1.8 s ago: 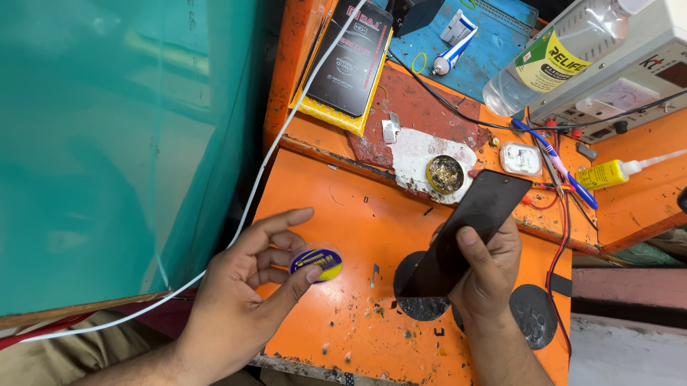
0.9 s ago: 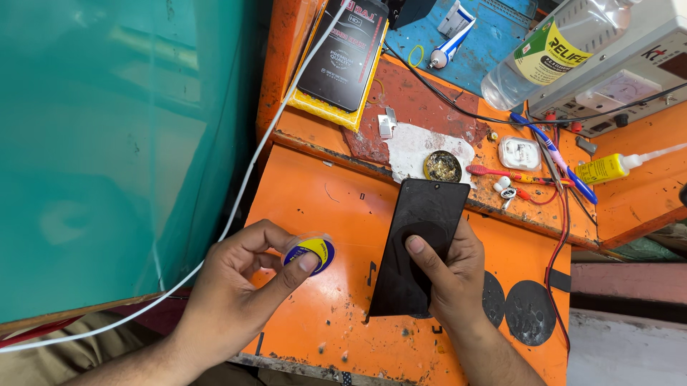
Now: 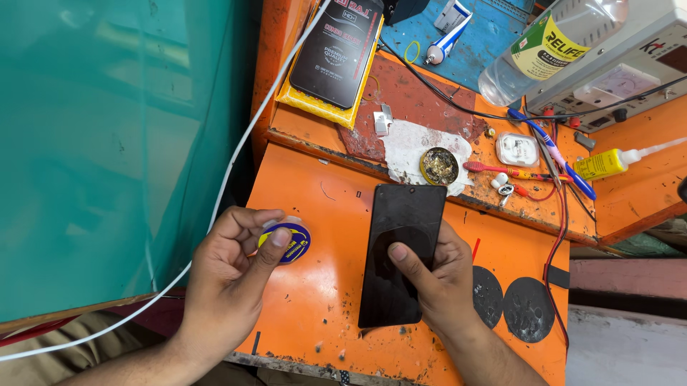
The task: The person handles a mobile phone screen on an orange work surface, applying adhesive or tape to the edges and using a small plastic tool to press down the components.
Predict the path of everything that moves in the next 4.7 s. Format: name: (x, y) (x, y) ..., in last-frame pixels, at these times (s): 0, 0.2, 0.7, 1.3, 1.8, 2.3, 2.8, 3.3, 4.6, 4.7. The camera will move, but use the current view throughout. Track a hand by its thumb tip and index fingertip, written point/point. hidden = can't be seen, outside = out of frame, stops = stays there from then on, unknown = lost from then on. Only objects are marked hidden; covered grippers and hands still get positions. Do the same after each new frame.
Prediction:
black phone screen: (400, 255) (421, 244) (396, 251) (440, 235) (418, 240) (429, 239) (405, 244) (365, 251) (310, 260) (307, 259)
blue and yellow wire spool: (284, 242) (272, 232) (292, 239) (303, 239) (289, 234) (288, 224) (302, 227) (279, 231) stops
left hand: (282, 239)/(281, 225) (268, 229)/(267, 215) (291, 236)/(292, 207) (299, 242)/(295, 197) (281, 229)/(276, 218) (280, 225)/(284, 199) (300, 234)/(297, 206) (353, 304)/(346, 272) (301, 253)/(336, 250) (286, 235)/(346, 255)
right hand: (395, 250)/(397, 226) (414, 238)/(417, 223) (418, 258)/(409, 222) (457, 233)/(449, 203) (427, 234)/(423, 214) (442, 232)/(436, 209) (418, 236)/(410, 216) (389, 253)/(375, 221) (397, 244)/(394, 232) (385, 250)/(372, 241)

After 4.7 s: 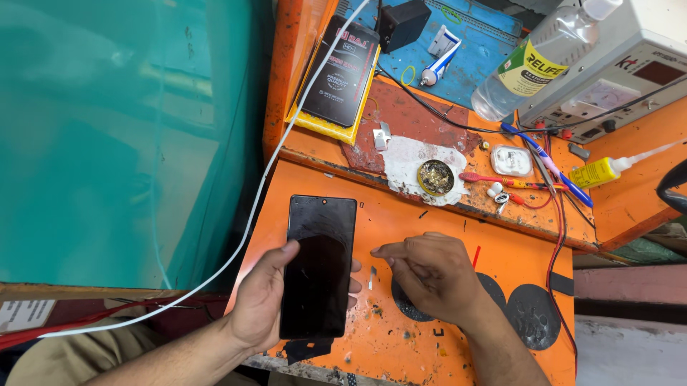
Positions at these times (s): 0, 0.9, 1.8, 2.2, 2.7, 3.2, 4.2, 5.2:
black phone screen: (319, 267) (328, 282) (333, 268) stops
left hand: (299, 245)/(354, 263) (310, 266)/(358, 272) (337, 272)/(356, 270) (332, 272)/(353, 265) (336, 274)/(353, 276) stops
right hand: (390, 260)/(378, 251) (532, 224)/(513, 266) (399, 265)/(388, 252) (409, 280)/(394, 270) (423, 318)/(417, 319) (414, 350)/(399, 349) outside (459, 240)/(498, 248)

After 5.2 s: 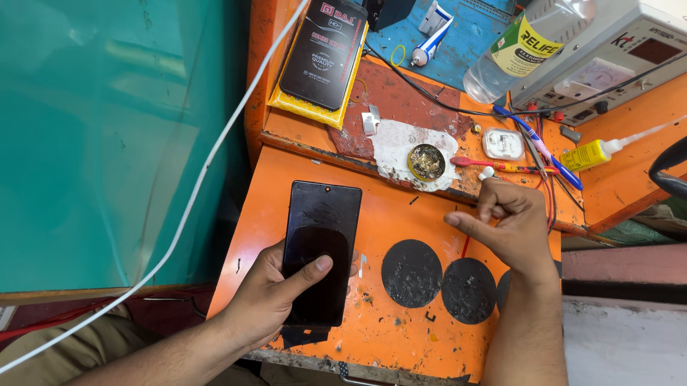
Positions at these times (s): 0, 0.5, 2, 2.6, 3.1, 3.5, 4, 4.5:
black phone screen: (320, 254) (323, 255) (335, 257) (352, 262) (419, 231) (414, 236) (405, 242) (389, 239)
blue and yellow wire spool: (262, 226) (262, 226) (262, 226) (270, 234) (281, 253) (279, 248) (291, 254) (308, 265)
left hand: (326, 258)/(338, 251) (326, 262)/(340, 251) (328, 264)/(345, 260) (285, 251)/(288, 205) (302, 272)/(309, 220) (301, 256)/(298, 241) (296, 262)/(309, 222) (304, 268)/(304, 230)
right hand: (451, 220)/(491, 227) (483, 188)/(517, 212) (339, 280)/(349, 276) (359, 258)/(357, 255) (435, 222)/(411, 213) (428, 230)/(411, 215) (419, 240)/(403, 222) (402, 237)/(387, 211)

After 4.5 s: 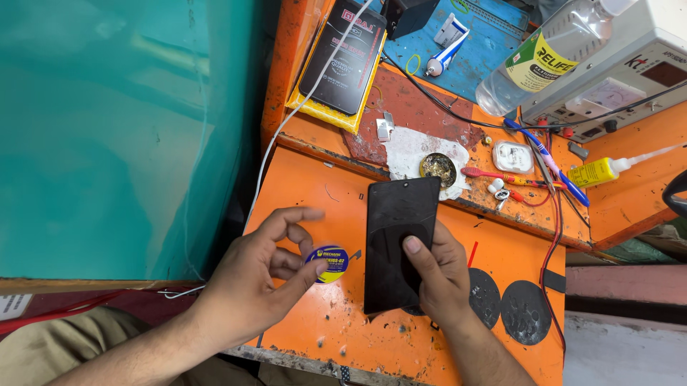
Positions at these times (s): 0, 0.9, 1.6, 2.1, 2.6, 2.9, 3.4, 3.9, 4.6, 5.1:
black phone screen: (399, 244) (424, 235) (449, 220) (478, 209) (475, 211) (469, 213) (467, 216) (454, 226) (435, 237) (419, 242)
blue and yellow wire spool: (327, 264) (357, 283) (357, 312) (352, 295) (331, 271) (328, 267) (329, 264) (326, 262) (325, 263) (339, 280)
left hand: (317, 268)/(318, 231) (347, 288)/(358, 261) (347, 314)/(360, 290) (341, 305)/(355, 281) (328, 280)/(339, 254) (329, 274)/(322, 265) (330, 273)/(339, 253) (325, 278)/(324, 226) (323, 274)/(331, 234) (331, 283)/(337, 240)
right hand: (413, 243)/(398, 217) (438, 231)/(424, 220) (464, 215)/(450, 208) (497, 205)/(480, 196) (491, 212)/(476, 210) (490, 213)/(475, 215) (481, 216)/(468, 211) (468, 225)/(454, 209) (448, 239)/(434, 222) (414, 250)/(416, 228)

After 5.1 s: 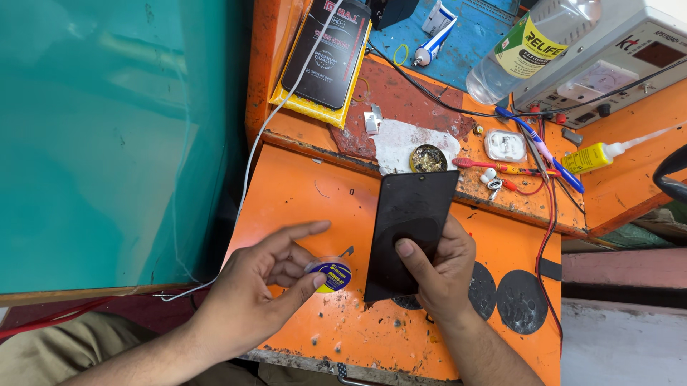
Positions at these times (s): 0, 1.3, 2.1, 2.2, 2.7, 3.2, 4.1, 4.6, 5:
black phone screen: (410, 236) (447, 216) (455, 208) (469, 202) (504, 196) (499, 196) (490, 200) (465, 203) (452, 210)
blue and yellow wire spool: (330, 277) (361, 338) (369, 385) (361, 383) (303, 261) (299, 261) (306, 248) (292, 247) (300, 252)
left hand: (322, 280)/(326, 236) (334, 345)/(360, 313) (353, 385)/(367, 372) outside/(364, 367) (295, 274)/(311, 235) (303, 267)/(302, 237) (295, 261)/(293, 202) (297, 254)/(288, 247) (299, 263)/(307, 243)
right hand: (405, 244)/(407, 222) (453, 219)/(450, 207) (461, 208)/(460, 202) (478, 199)/(472, 194) (516, 195)/(508, 187) (511, 197)/(503, 187) (500, 203)/(494, 187) (467, 206)/(466, 189) (455, 214)/(455, 191)

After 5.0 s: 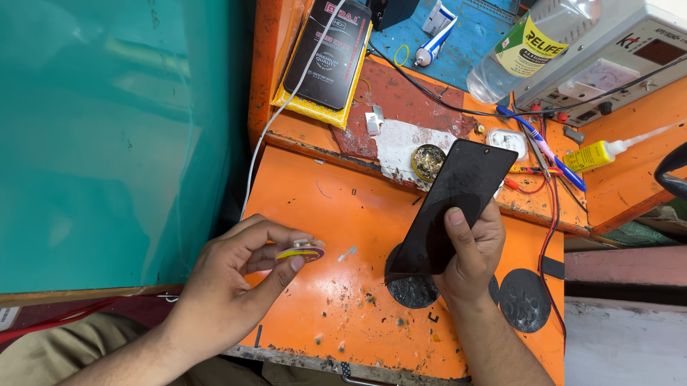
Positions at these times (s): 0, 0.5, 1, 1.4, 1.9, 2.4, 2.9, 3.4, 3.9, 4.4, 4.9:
black phone screen: (452, 208) (425, 230) (414, 235) (394, 244) (386, 245) (406, 238) (418, 235) (398, 245) (390, 251) (399, 247) (405, 250)
blue and yellow wire spool: (301, 252) (298, 265) (312, 256) (314, 264) (275, 227) (261, 220) (279, 224) (298, 246) (308, 256) stops
left hand: (300, 263)/(307, 242) (302, 278)/(296, 243) (300, 271)/(298, 259) (308, 271)/(311, 257) (262, 227)/(269, 218) (246, 219)/(254, 207) (267, 230)/(263, 204) (285, 249)/(269, 245) (303, 262)/(315, 240) (305, 267)/(319, 247) (304, 268)/(321, 249)
right hand: (455, 212)/(454, 189) (426, 237)/(424, 210) (414, 241)/(413, 212) (398, 253)/(395, 219) (387, 252)/(386, 230) (409, 239)/(407, 219) (421, 240)/(419, 214) (400, 251)/(399, 221) (394, 258)/(391, 227) (402, 254)/(400, 224) (406, 259)/(408, 228)

